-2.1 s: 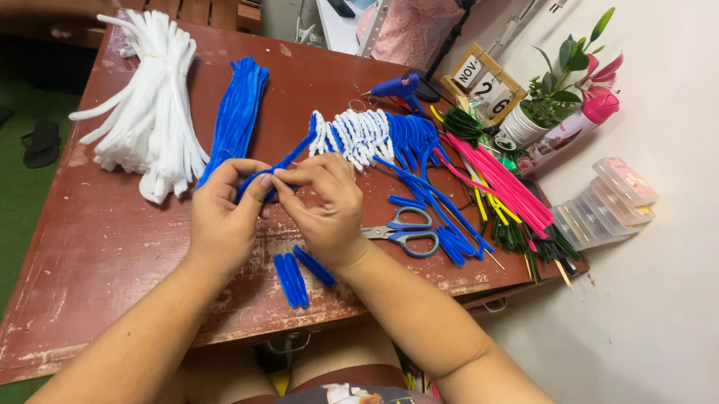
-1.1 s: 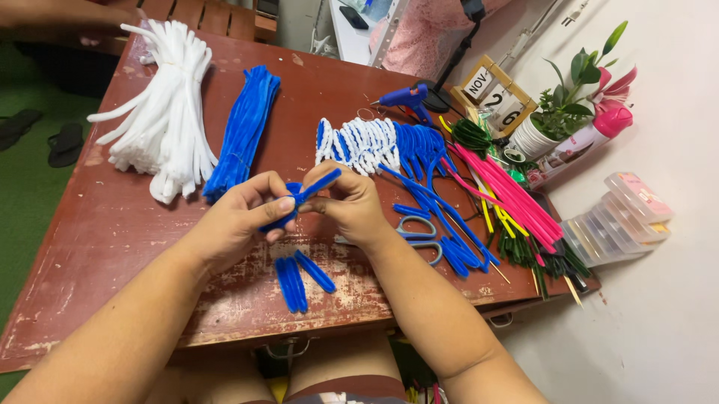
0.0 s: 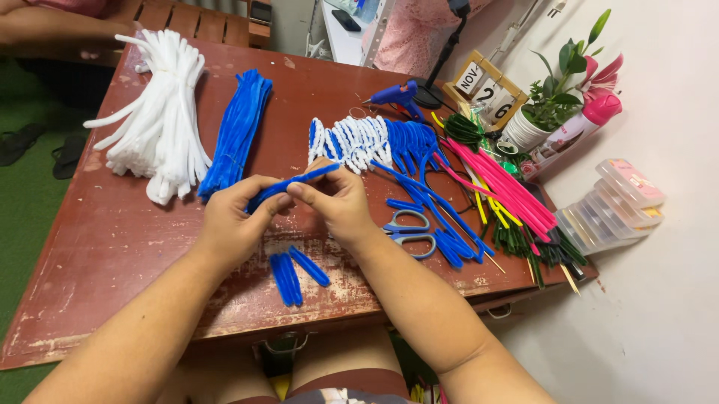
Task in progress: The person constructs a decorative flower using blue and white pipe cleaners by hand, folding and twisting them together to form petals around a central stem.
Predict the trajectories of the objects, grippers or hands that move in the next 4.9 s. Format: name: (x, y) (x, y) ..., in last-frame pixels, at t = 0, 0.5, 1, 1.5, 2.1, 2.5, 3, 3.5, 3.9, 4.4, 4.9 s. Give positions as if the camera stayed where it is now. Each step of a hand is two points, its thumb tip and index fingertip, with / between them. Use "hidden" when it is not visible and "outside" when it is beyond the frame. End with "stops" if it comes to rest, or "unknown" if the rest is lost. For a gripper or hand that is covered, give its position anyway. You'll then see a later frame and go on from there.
blue pipe cleaner petal with stem: (276, 191) (276, 205) (294, 169) (270, 194) (284, 199) (286, 199) (286, 177) (287, 173) (289, 171) (302, 186) (290, 174)
left hand: (292, 196)/(294, 191) (284, 198)/(287, 209) (273, 183)/(279, 171) (266, 170)/(262, 167) (286, 188)/(282, 180) (281, 186)/(281, 182) (277, 185)/(275, 179) (277, 182)/(276, 176) (280, 187)/(275, 178) (288, 200)/(284, 188) (282, 190)/(278, 181)
right hand: (289, 187)/(300, 187) (288, 193)/(290, 185) (312, 159)/(314, 156) (281, 197)/(278, 179) (292, 173)/(289, 167) (297, 171)/(294, 175) (292, 178)/(294, 175) (285, 183)/(288, 176) (289, 181)/(291, 173) (319, 156)/(317, 163) (303, 166)/(299, 161)

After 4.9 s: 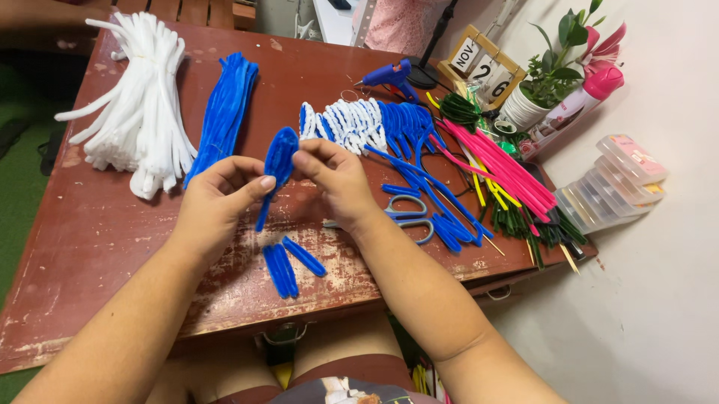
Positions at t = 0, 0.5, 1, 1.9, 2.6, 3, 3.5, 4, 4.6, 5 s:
blue pipe cleaner petal with stem: (279, 162) (269, 161) (266, 165) (267, 165) (272, 183) (276, 177) (282, 186) (264, 177) stops
left hand: (272, 178)/(266, 169) (262, 166)/(257, 159) (256, 165)/(255, 166) (263, 168)/(252, 155) (268, 181)/(266, 167) (278, 187)/(274, 175) (279, 194)/(275, 184) (211, 150)/(211, 147) (205, 156)/(209, 148) (197, 148)/(201, 144)
right hand: (291, 153)/(288, 148) (264, 186)/(263, 169) (270, 186)/(273, 182) (268, 185)/(275, 184) (278, 170)/(279, 166) (282, 166)/(287, 162) (286, 160)/(286, 157) (290, 160)/(295, 154) (279, 187)/(293, 188) (280, 241)/(298, 237)

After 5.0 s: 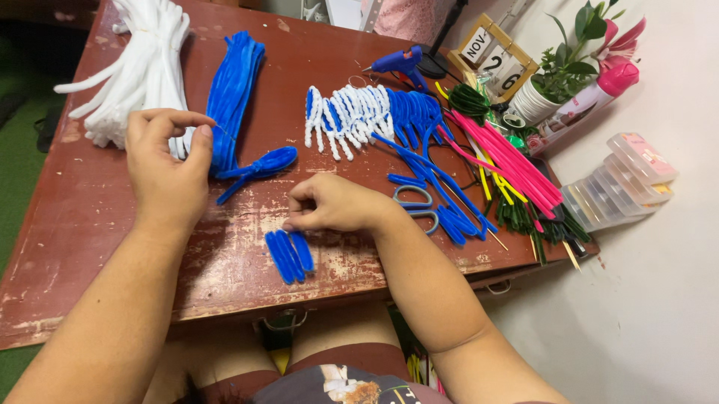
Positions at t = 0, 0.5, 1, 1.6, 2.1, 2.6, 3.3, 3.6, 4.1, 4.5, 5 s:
bunch of short folded blue pipe cleaners: (289, 256) (289, 253) (290, 254) (271, 164) (277, 158) (281, 166) (301, 180) (296, 185) (288, 183) (288, 188) (245, 145)
long blue pipe cleaner: (435, 172) (421, 163) (493, 121) (341, 246) (338, 256) stops
left hand: (202, 129)/(207, 125) (208, 131)/(215, 125) (285, 286)/(324, 238) (282, 179)/(281, 163) (274, 164)/(285, 164) (290, 186)/(284, 172) (293, 194)/(298, 177) (288, 174)/(297, 173) (262, 158)/(265, 155) (273, 170)/(268, 161) (245, 149)/(244, 142)
right hand: (285, 229)/(303, 225) (406, 149)/(413, 141) (486, 109)/(483, 109) (326, 200)/(318, 198) (319, 213)/(311, 212) stops

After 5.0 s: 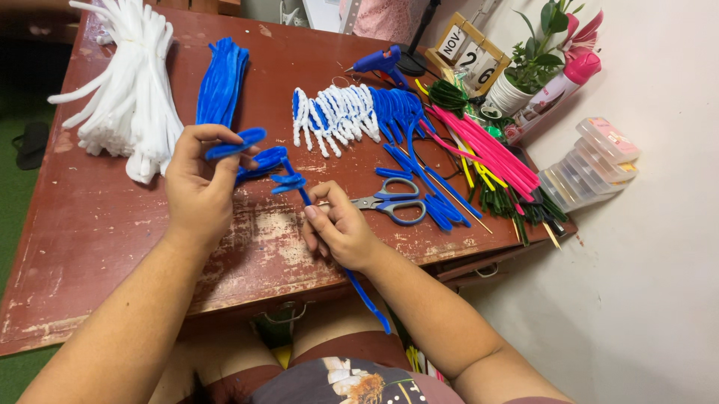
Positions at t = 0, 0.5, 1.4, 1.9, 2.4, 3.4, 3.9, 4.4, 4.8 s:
bunch of short folded blue pipe cleaners: (237, 144) (281, 174) (234, 162) (174, 143) (172, 141) hidden hidden hidden hidden
long blue pipe cleaner: (331, 245) (333, 243) (302, 202) (254, 157) (249, 157) (301, 163) (310, 190) (310, 194) (303, 186)
left hand: (236, 148)/(236, 141) (254, 157)/(262, 148) (233, 138)/(247, 138) (147, 114)/(169, 112) (148, 113)/(168, 113) (297, 191)/(303, 179) (301, 189)/(308, 180) (307, 190)/(312, 184) (299, 182)/(299, 170)
right hand: (310, 210)/(305, 207) (313, 209)/(307, 205) (312, 211)/(312, 183) (348, 183)/(351, 171) (359, 167)/(362, 158) (348, 174)/(345, 173) (316, 191)/(316, 181) (312, 197)/(314, 189) (319, 176)/(318, 173)

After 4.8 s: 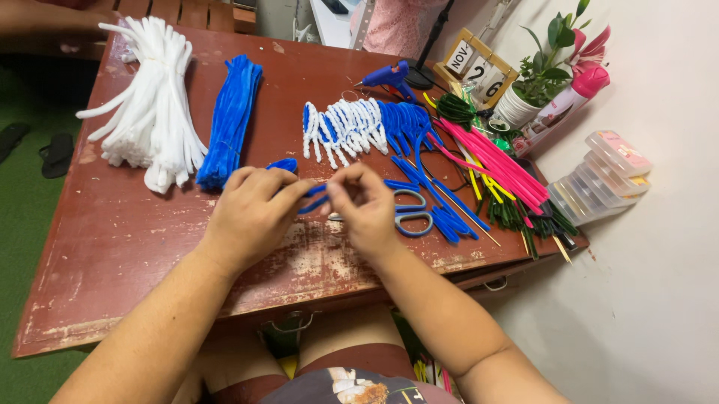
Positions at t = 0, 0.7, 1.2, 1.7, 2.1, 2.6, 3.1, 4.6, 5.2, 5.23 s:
long blue pipe cleaner: (313, 198) (307, 160) (307, 159) (311, 159) (300, 162) (301, 177) (295, 183) (299, 188) (298, 197) (298, 197)
left hand: (310, 194)/(310, 182) (297, 188)/(275, 146) (286, 181)/(265, 160) (288, 185)/(272, 175) (289, 189)/(270, 148) (290, 183)/(292, 176) (299, 187)/(296, 176) (293, 191)/(300, 203) (295, 195)/(298, 213) (295, 195)/(298, 213)
right hand: (329, 188)/(329, 185) (356, 138)/(355, 138) (359, 137)/(358, 138) (365, 135)/(364, 136) (348, 140)/(349, 140) (315, 165)/(316, 160) (309, 166)/(312, 161) (313, 176)/(315, 169) (307, 193)/(307, 175) (307, 193)/(307, 174)

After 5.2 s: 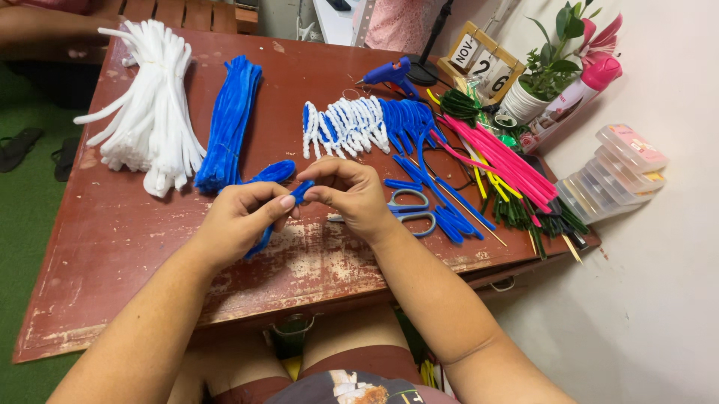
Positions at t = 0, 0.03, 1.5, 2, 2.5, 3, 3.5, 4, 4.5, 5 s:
bunch of short folded blue pipe cleaners: (259, 242) (259, 242) hidden (246, 189) (247, 189) (248, 190) (251, 187) (253, 184) (270, 182) (276, 175)
long blue pipe cleaner: (294, 198) (294, 198) (289, 185) (306, 159) (317, 156) (307, 160) (314, 160) (334, 165) (342, 162) (349, 160)
left hand: (291, 196)/(295, 214) (291, 196)/(295, 214) (296, 207)/(285, 161) (276, 187)/(268, 163) (272, 177)/(267, 172) (276, 183)/(272, 160) (274, 183)/(269, 180) (281, 188)/(270, 154) (264, 173)/(264, 169) (291, 198)/(264, 142)
right hand: (303, 193)/(303, 175) (303, 194)/(303, 174) (327, 159)/(331, 155) (362, 135)/(366, 137) (382, 129)/(382, 130) (363, 135)/(367, 135) (371, 133)/(372, 131) (312, 162)/(312, 163) (318, 158)/(318, 160) (327, 153)/(325, 154)

